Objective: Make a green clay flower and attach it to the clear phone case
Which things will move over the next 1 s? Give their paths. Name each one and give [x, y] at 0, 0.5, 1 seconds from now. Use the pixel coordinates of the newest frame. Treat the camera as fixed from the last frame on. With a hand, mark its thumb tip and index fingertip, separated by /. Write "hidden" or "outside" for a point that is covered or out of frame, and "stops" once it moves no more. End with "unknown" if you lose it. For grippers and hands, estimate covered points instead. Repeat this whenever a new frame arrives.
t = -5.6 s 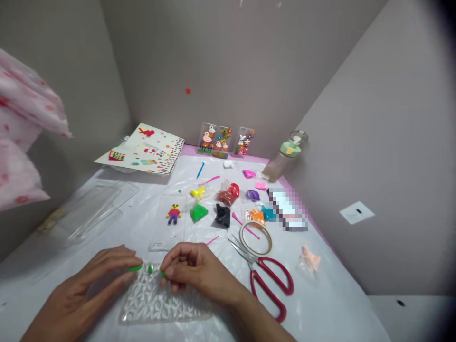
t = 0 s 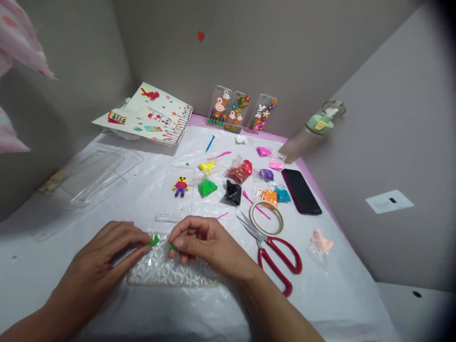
green clay lump: [172, 247] [174, 243] [177, 236]
right hand: [166, 243]/[171, 243] [169, 238]/[172, 242] [166, 251]/[171, 234]

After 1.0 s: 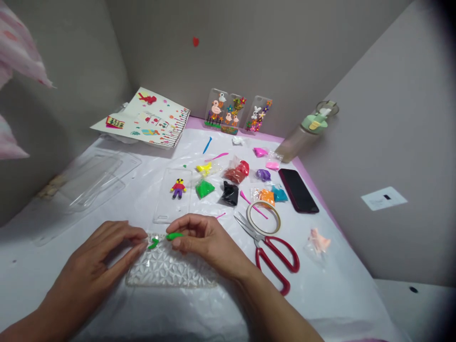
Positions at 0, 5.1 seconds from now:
right hand: [162, 251]/[168, 235] [167, 236]/[160, 249]

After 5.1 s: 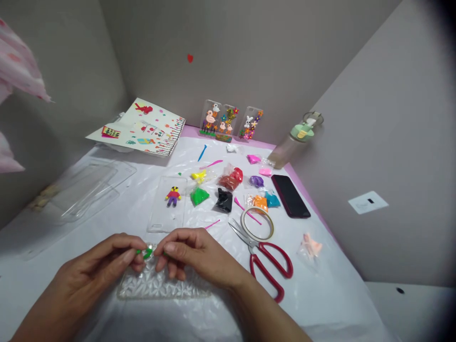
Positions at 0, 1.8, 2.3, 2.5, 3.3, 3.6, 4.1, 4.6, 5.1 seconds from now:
green clay petal: hidden hidden [153, 260] [153, 259] [154, 257] [154, 255] [159, 246] stops
right hand: [160, 245]/[153, 258] [145, 268]/[161, 260] [144, 269]/[158, 266] [139, 279]/[156, 261] [144, 264]/[156, 264] [141, 265]/[153, 260] [157, 251]/[156, 252] [161, 249]/[160, 252] [160, 248]/[161, 251]

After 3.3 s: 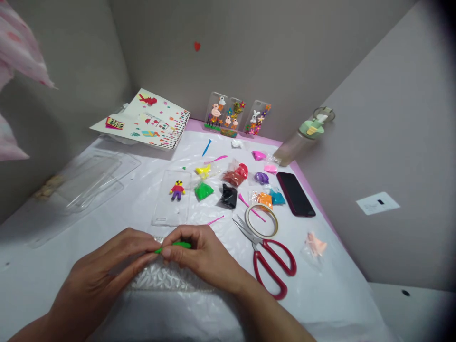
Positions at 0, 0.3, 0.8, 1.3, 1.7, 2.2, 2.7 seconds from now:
green clay lump: [182, 245] [179, 242] [180, 237] hidden hidden hidden [169, 243]
green clay petal: [159, 251] [159, 248] [163, 240] [160, 241] stops
left hand: [152, 256]/[160, 250] [150, 255]/[162, 245] [133, 244]/[139, 242] [138, 262]/[137, 247] [143, 266]/[141, 248] [142, 268]/[141, 250] [154, 248]/[165, 235]
right hand: [150, 258]/[161, 257] [147, 258]/[158, 253] [161, 244]/[160, 246] [165, 242]/[164, 245] [164, 241]/[165, 244] [167, 243]/[161, 235] [164, 250]/[157, 222]

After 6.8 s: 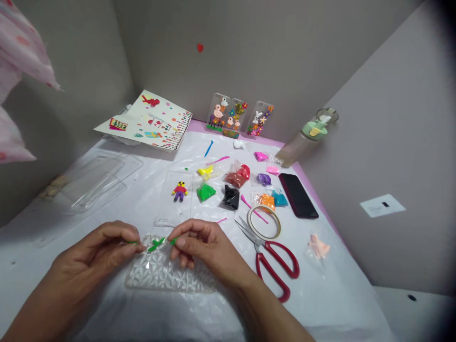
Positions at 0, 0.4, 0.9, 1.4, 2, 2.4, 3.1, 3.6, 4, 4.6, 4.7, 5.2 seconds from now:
green clay lump: [173, 243] [175, 247] [189, 250] [185, 253] [187, 250] [185, 250] hidden hidden hidden hidden hidden [175, 252]
green clay petal: hidden hidden [153, 248] [161, 252] [161, 252] [159, 251] [163, 247] [164, 246] [163, 246] stops
right hand: [171, 238]/[168, 241] [170, 238]/[175, 246] [154, 264]/[167, 255] [146, 274]/[163, 256] [150, 256]/[160, 261] [149, 260]/[159, 257] [165, 248]/[169, 253] [169, 249]/[170, 254] [165, 250]/[168, 255] [159, 258]/[165, 257] [161, 259]/[165, 255] [167, 260]/[160, 219]

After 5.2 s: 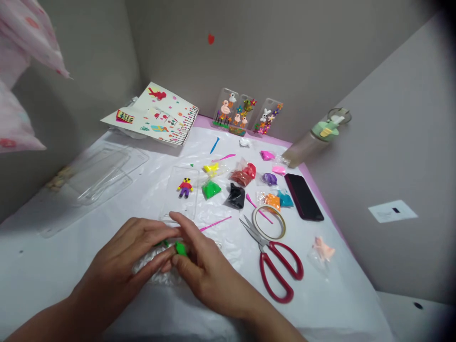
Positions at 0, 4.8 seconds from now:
right hand: [173, 256]/[167, 215] [174, 241]/[175, 244]

